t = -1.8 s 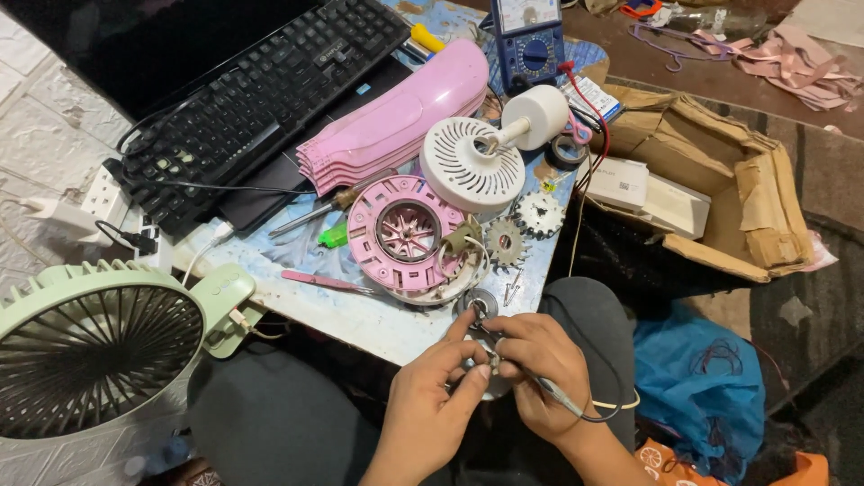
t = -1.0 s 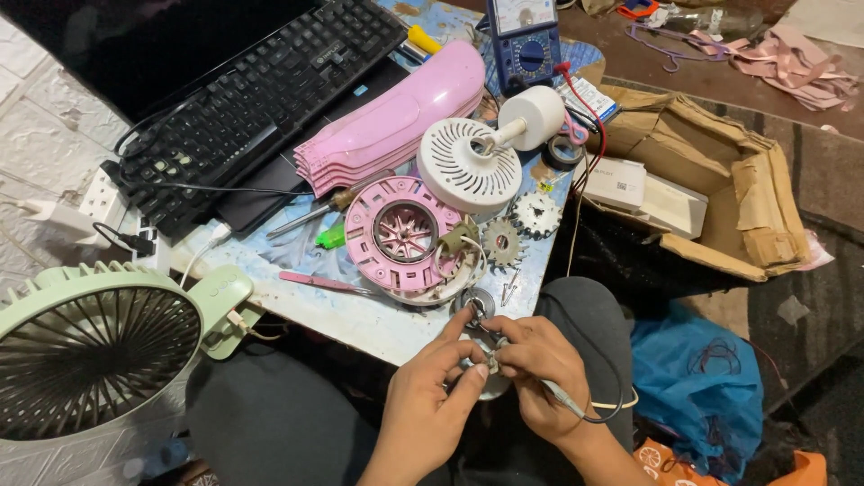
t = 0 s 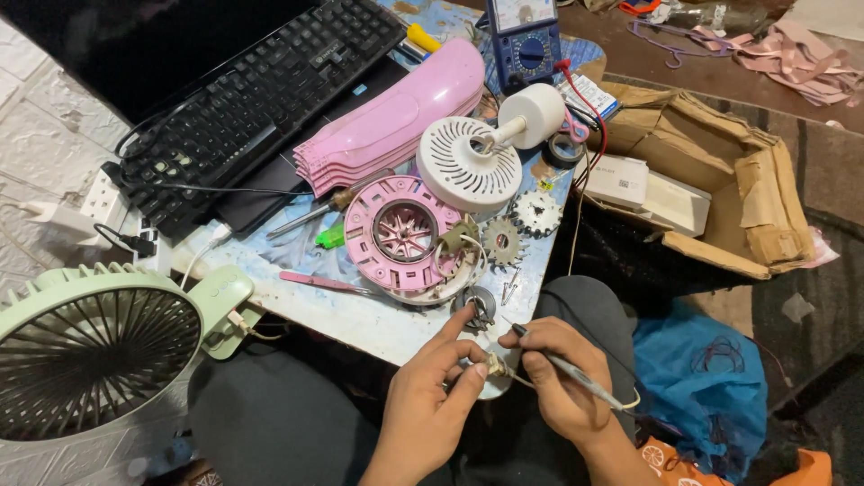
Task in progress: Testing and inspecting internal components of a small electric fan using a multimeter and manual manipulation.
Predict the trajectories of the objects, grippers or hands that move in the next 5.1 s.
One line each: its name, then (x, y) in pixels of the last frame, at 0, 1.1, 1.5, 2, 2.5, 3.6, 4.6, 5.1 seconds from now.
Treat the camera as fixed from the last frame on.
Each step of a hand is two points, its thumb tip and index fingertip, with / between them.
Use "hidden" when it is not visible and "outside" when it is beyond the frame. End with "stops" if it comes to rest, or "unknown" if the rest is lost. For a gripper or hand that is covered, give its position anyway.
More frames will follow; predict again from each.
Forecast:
grey multimeter probe with black lead: (567, 367) (543, 377) (526, 373) (536, 381) (542, 384) (547, 382) (548, 359) (555, 365)
left hand: (483, 366)/(483, 374) (480, 368)/(485, 370) (481, 370)/(493, 355) (481, 370)/(489, 370) stops
right hand: (531, 355)/(518, 343) (496, 353)/(498, 350) (489, 345)/(487, 343) (498, 352)/(492, 350) (500, 352)/(494, 352) (500, 354)/(497, 351) (506, 344)/(505, 337) (510, 345)/(505, 336)

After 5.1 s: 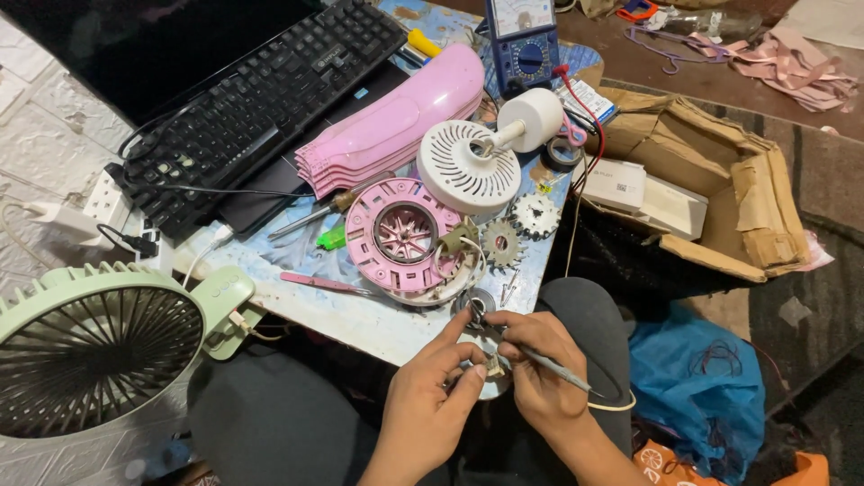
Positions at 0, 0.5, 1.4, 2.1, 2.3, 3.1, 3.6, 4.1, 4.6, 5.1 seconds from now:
grey multimeter probe with black lead: (551, 364) (564, 355) (561, 352) (559, 352) (560, 352) (563, 353) (557, 407) (597, 412) stops
multimeter probe with red lead: hidden hidden hidden hidden hidden hidden hidden (433, 418) (476, 413) (537, 407)
off-white power plug with cord: (494, 366) (493, 367) (494, 366) (495, 366) (495, 366) (496, 367) (493, 379) (524, 388) (576, 393) (562, 410)
left hand: (481, 369)/(484, 376) (481, 370)/(484, 376) (481, 371)/(484, 374) (482, 370)/(486, 373) (482, 370)/(486, 374) (481, 368)/(485, 376) (475, 372)/(477, 369) (428, 368)/(443, 352) (513, 389)/(508, 387) (555, 441)/(548, 397)
right hand: (507, 345)/(502, 336) (520, 344)/(514, 336) (518, 342)/(515, 336) (514, 338)/(510, 337) (514, 339)/(509, 337) (522, 341)/(517, 335) (495, 394)/(507, 371) (548, 389)/(547, 385) (546, 393)/(540, 382) (537, 401)/(532, 399)

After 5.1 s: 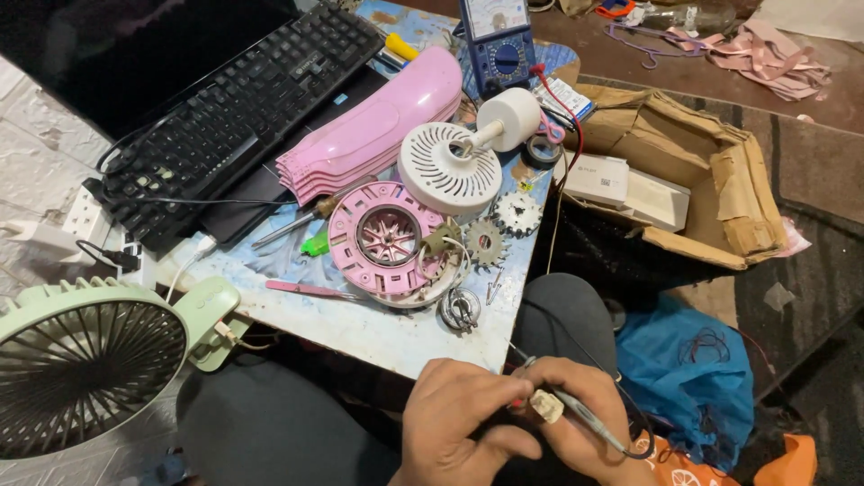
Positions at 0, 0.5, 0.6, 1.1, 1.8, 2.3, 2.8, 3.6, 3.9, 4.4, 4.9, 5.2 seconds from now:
grey multimeter probe with black lead: (578, 408) (572, 411) (573, 412) (638, 385) (726, 305) (681, 238) (642, 286) hidden hidden hidden hidden hidden
multimeter probe with red lead: (517, 402) (568, 399) (578, 398) (627, 395) (768, 315) (694, 260) (630, 285) hidden hidden hidden hidden hidden
off-white power plug with cord: (545, 405) (551, 423) (548, 424) (653, 414) (803, 343) (757, 254) hidden hidden hidden hidden hidden hidden
left hand: (535, 435)/(527, 393) (510, 412)/(509, 400) (514, 411)/(508, 400) (490, 406)/(505, 383) (549, 430)/(540, 423) (544, 432)/(540, 425) (546, 433)/(540, 426) (479, 389)/(482, 382) (446, 362)/(445, 353) (467, 339)/(446, 302) (465, 337)/(449, 308) (458, 334)/(451, 318)
right hand: (520, 396)/(517, 395) (516, 404)/(507, 389) (517, 405)/(508, 393) (587, 399)/(583, 399) (727, 321)/(695, 294) (712, 219)/(665, 222) (672, 253)/(641, 256) (647, 312)/(648, 318) (656, 312)/(668, 313) (639, 275)/(630, 273) (485, 336)/(487, 317) (478, 331)/(480, 317)

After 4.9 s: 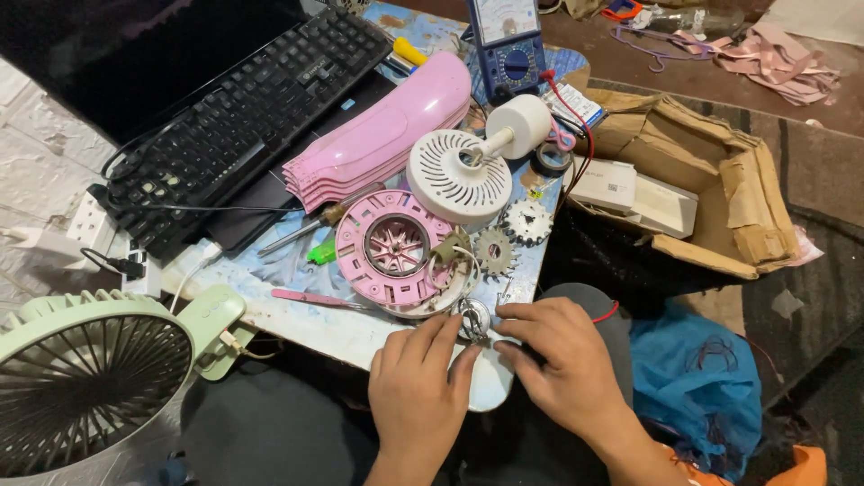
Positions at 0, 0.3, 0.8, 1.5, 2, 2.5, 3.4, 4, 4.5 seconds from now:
small round motor coil: (471, 320) (470, 317) (476, 323) (474, 322) (477, 323) (478, 327) (483, 344) (484, 347) (477, 343)
left hand: (475, 346)/(458, 316) (468, 342)/(461, 326) (473, 343)/(467, 327) (471, 347)/(466, 340) (474, 350)/(470, 342) (473, 349)/(466, 343) (465, 349)/(469, 336) (467, 350)/(476, 339) (463, 346)/(474, 330)
right hand: (495, 345)/(498, 326) (488, 339)/(491, 326) (499, 333)/(499, 332) (495, 344)/(496, 341) (499, 346)/(501, 343) (497, 355)/(506, 348) (500, 357)/(500, 331) (496, 359)/(498, 339) (500, 346)/(487, 337)

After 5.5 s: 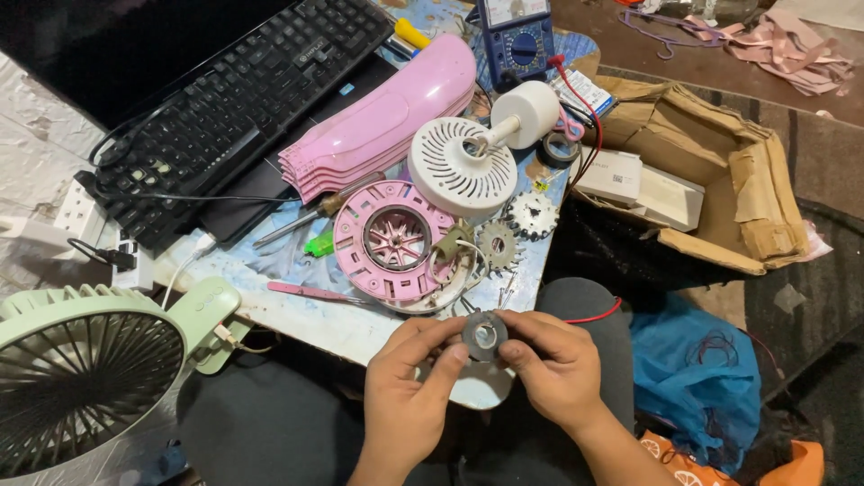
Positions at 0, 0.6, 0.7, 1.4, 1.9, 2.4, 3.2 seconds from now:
left hand: (461, 346)/(466, 322) (461, 345)/(456, 310) (468, 349)/(462, 310) (480, 331)/(474, 310) (476, 349)/(475, 306) (480, 331)/(468, 322) (457, 337)/(465, 325)

